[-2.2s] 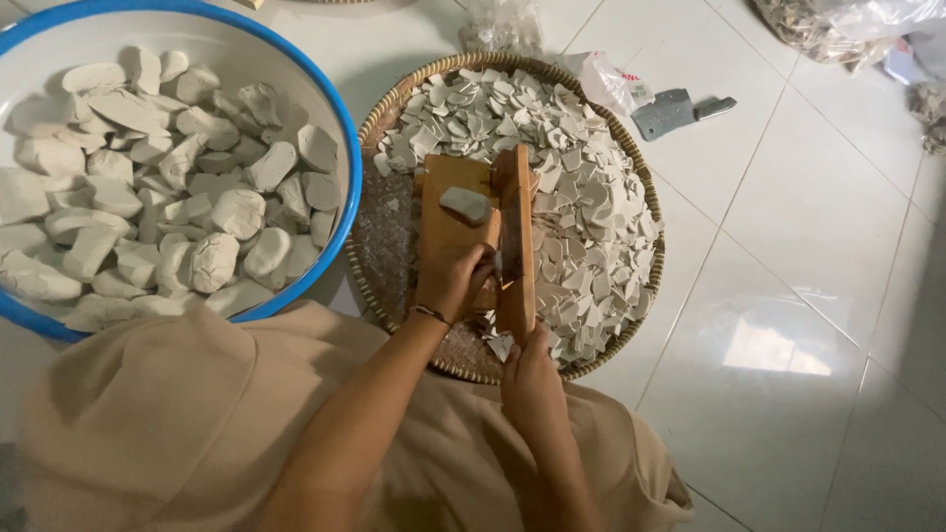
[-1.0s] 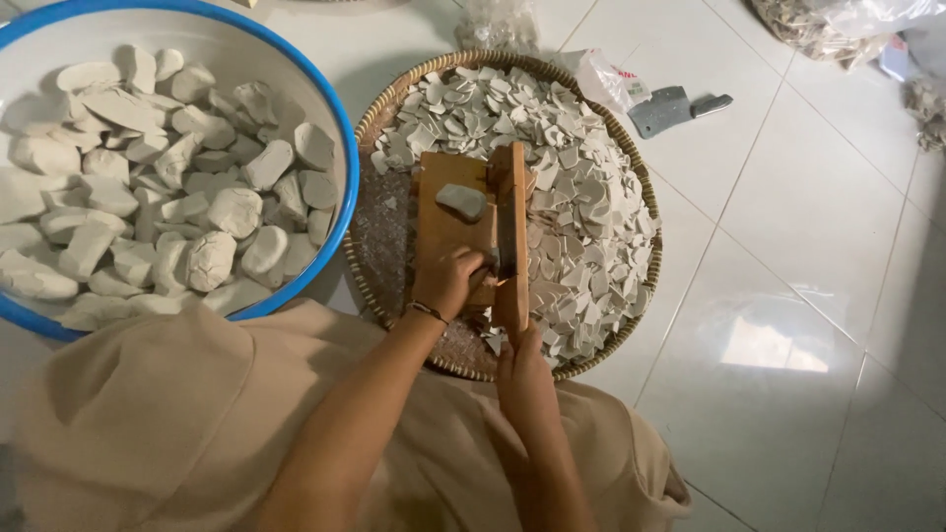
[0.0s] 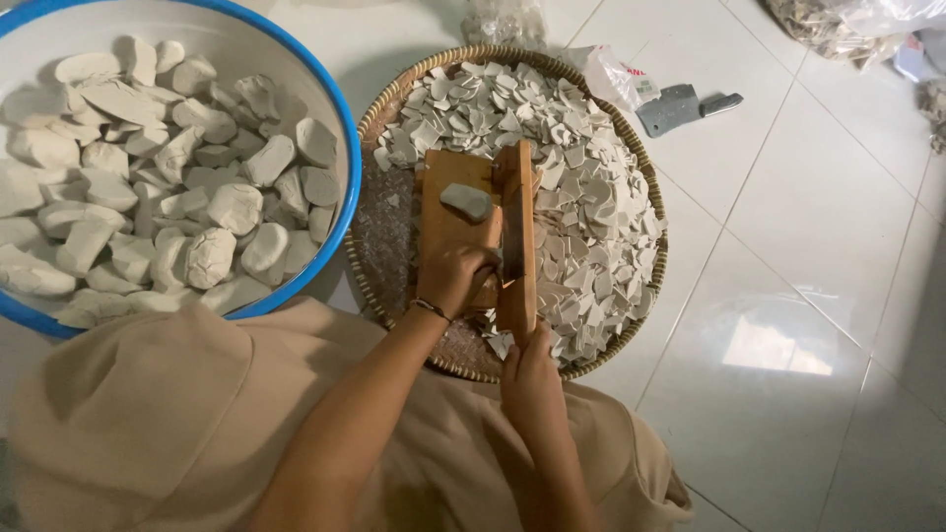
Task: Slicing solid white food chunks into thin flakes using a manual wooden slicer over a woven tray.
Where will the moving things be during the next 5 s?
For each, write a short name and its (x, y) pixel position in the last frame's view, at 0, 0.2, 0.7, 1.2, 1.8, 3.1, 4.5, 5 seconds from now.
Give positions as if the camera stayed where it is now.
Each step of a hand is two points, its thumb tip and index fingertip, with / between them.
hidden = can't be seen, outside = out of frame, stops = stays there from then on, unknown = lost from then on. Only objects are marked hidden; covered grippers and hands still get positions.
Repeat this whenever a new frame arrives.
left hand: (498, 263)/(500, 261) (488, 262)/(487, 268) (499, 274)/(495, 251) (490, 260)/(490, 244) (492, 258)/(499, 262) (501, 265)/(489, 264) (490, 260)/(493, 265) (474, 259)/(471, 276)

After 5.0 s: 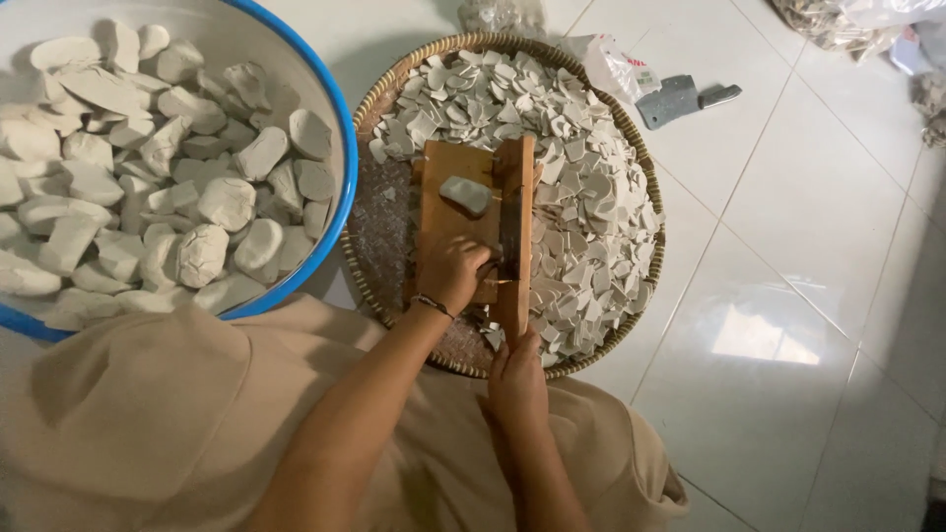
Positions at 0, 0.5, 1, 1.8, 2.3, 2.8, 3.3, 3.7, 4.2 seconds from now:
flat oblong whitish food chunk: (466, 194) (466, 194) (466, 194) (466, 194) (466, 194) (466, 194) (466, 194) (471, 196) (475, 238)
left hand: (472, 255)/(470, 273) (484, 252)/(473, 272) (501, 257)/(496, 243) (495, 257)/(489, 247) (493, 252)/(494, 250) (500, 260)/(496, 258) (536, 246)/(541, 223) (471, 215)/(485, 176) (469, 251)/(490, 224)

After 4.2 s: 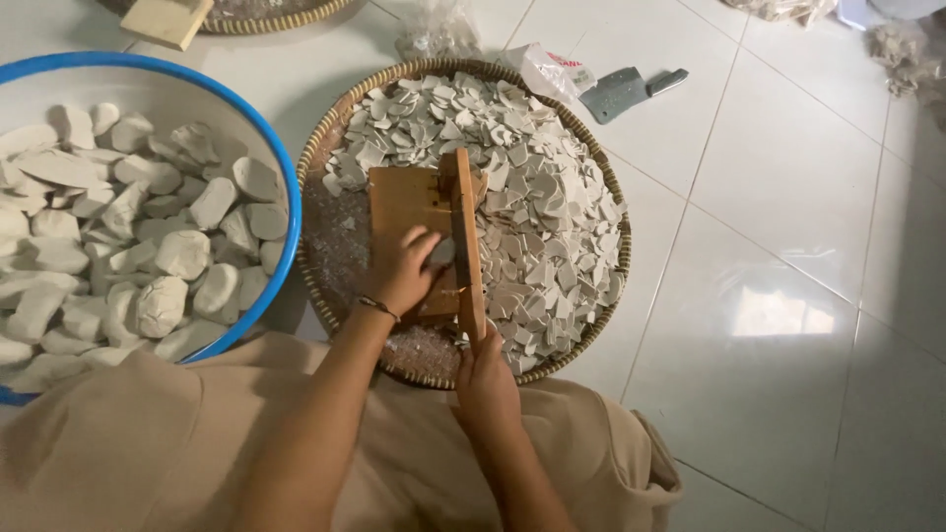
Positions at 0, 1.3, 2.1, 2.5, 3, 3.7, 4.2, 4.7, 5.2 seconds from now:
flat oblong whitish food chunk: (438, 253) (447, 273) stops
left hand: (425, 265)/(441, 236) (439, 281)/(446, 259) (427, 280)/(444, 253) (430, 283)/(441, 255) (434, 277)/(439, 256) (444, 281)/(442, 251) (428, 279)/(441, 255) (437, 277)/(443, 257) (441, 280)/(443, 250)

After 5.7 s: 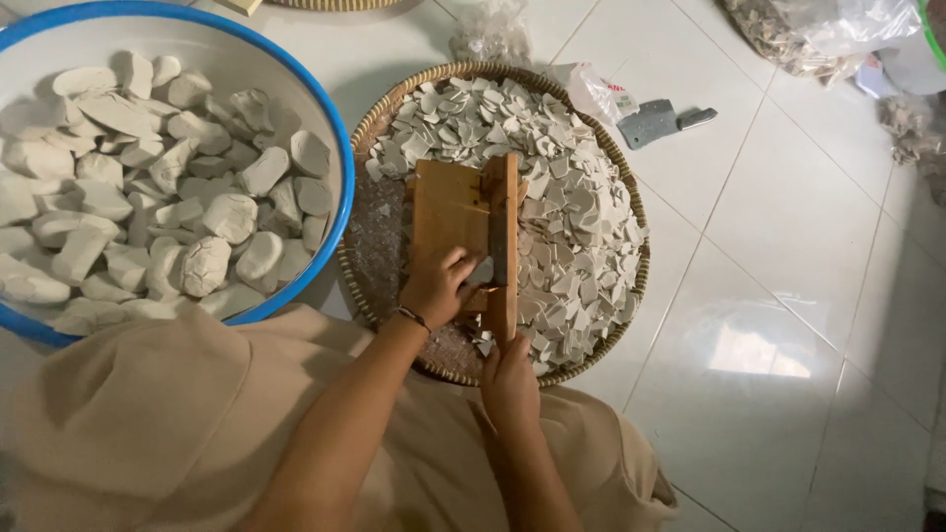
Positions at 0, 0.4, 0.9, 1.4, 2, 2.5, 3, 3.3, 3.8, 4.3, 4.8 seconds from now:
right hand: (496, 352)/(504, 349) (505, 352)/(508, 342) (513, 349)/(516, 344) (500, 355)/(507, 352) (493, 359)/(504, 352) (517, 347)/(518, 353) (516, 349)/(518, 350) (506, 354)/(511, 354) (496, 355)/(503, 353) (515, 346)/(515, 355) (517, 345)/(520, 354)

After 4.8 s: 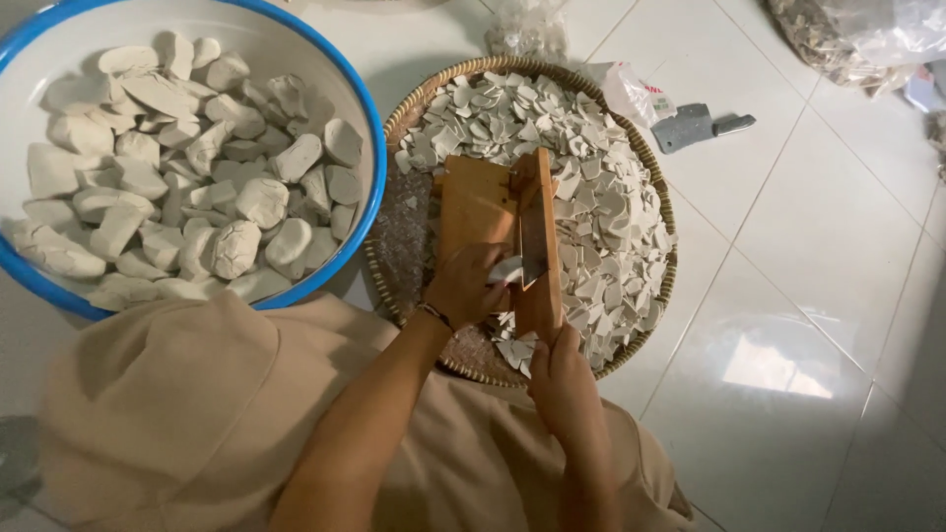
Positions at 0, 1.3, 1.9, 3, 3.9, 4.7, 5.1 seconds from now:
right hand: (544, 346)/(546, 356) (539, 348)/(540, 359) (537, 347)/(539, 358) (528, 354)/(533, 359) (542, 350)/(544, 354) (520, 356)/(529, 352) (531, 355)/(537, 358)

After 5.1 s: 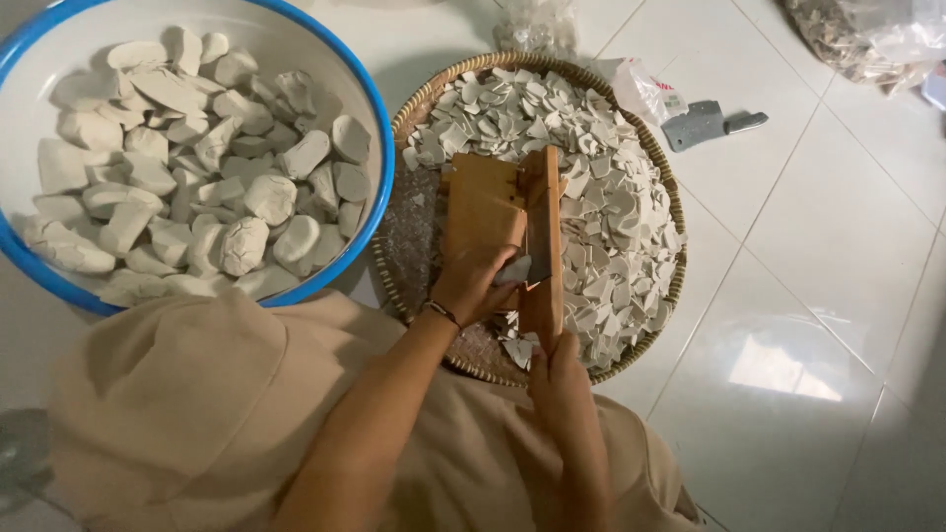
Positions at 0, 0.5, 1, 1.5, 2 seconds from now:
right hand: (540, 353)/(547, 356) (552, 344)/(553, 354) (539, 353)/(545, 355) (526, 353)/(536, 345) (530, 351)/(547, 336)

